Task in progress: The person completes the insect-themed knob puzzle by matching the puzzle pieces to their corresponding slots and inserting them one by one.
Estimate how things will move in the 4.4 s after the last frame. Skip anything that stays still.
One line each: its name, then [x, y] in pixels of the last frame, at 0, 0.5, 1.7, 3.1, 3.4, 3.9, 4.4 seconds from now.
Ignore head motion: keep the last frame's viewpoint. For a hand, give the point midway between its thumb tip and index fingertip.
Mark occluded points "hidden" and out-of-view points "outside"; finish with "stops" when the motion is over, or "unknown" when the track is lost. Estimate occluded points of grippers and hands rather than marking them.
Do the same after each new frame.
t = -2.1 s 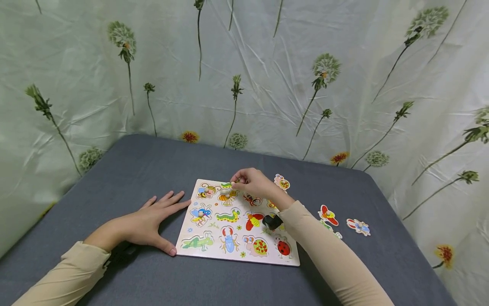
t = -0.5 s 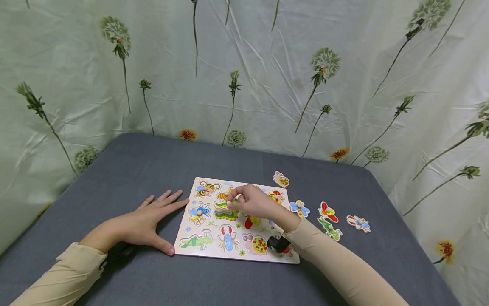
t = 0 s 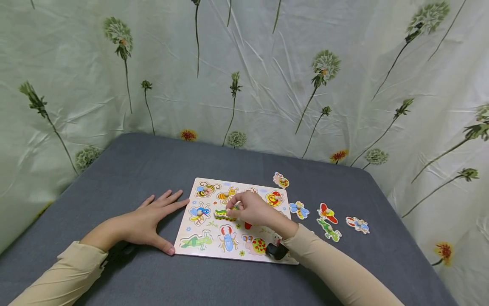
right hand: [224, 215] [223, 217] [236, 209] [324, 210] [327, 212] stops

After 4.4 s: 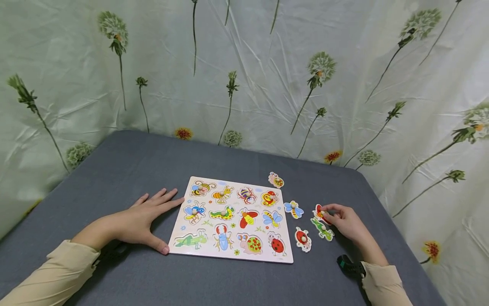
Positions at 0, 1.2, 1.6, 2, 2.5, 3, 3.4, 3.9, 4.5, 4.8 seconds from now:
red-winged yellow insect puzzle piece: [321, 213] [323, 214] [324, 214] [323, 213] [321, 212] [311, 211] [303, 211] [293, 210] [274, 214] [265, 215]
right hand: [320, 214] [324, 215] [323, 215] [323, 214] [321, 213] [311, 212] [303, 211] [293, 211] [274, 214] [264, 216]

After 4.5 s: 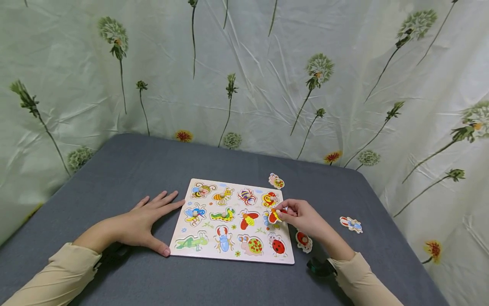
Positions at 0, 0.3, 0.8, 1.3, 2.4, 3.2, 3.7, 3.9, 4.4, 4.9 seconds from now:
red-winged yellow insect puzzle piece: [275, 215] [266, 216] [255, 217] [249, 219] stops
right hand: [275, 215] [265, 217] [255, 217] [246, 219] [245, 220] [248, 218] [262, 211] [270, 208] [288, 205] [290, 209]

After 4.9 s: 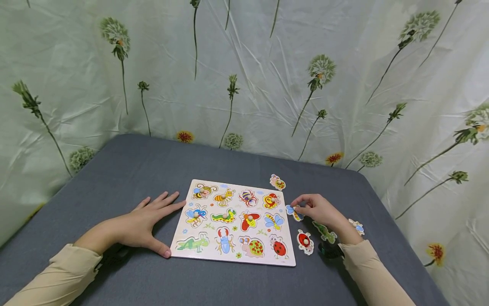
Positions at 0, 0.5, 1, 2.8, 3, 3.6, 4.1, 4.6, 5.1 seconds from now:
blue-winged dragonfly puzzle piece: [294, 212] [295, 212] [297, 210] [299, 206] [298, 206] [297, 206] [297, 206] [289, 208] [280, 213]
right hand: [291, 210] [292, 211] [294, 209] [299, 208] [299, 208] [299, 210] [298, 208] [291, 209] [283, 216]

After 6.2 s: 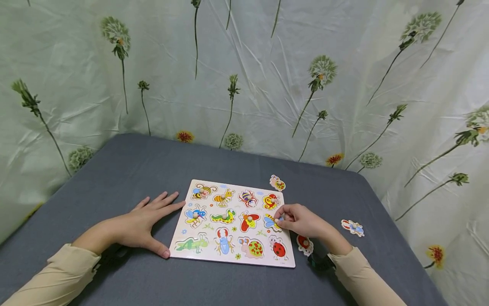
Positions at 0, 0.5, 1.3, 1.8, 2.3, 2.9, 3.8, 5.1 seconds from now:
right hand: [275, 225] [275, 224] [274, 226] [274, 226] [274, 225] [290, 220] [318, 224] [322, 236]

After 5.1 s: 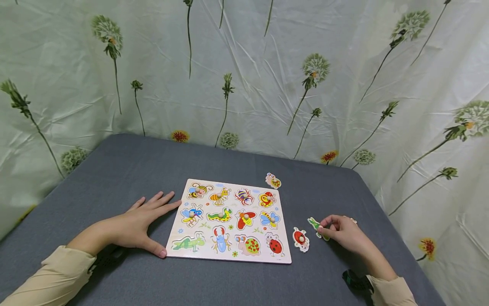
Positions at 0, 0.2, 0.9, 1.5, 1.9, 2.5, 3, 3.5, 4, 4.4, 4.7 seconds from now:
green mantis puzzle piece: [319, 228] [319, 228] [318, 225] [319, 221] [319, 220] [305, 216] [282, 214] [262, 215] [248, 218] [236, 222] [226, 226]
right hand: [318, 232] [317, 233] [315, 228] [318, 223] [319, 221] [304, 218] [280, 216] [263, 218] [249, 221] [237, 225] [226, 227]

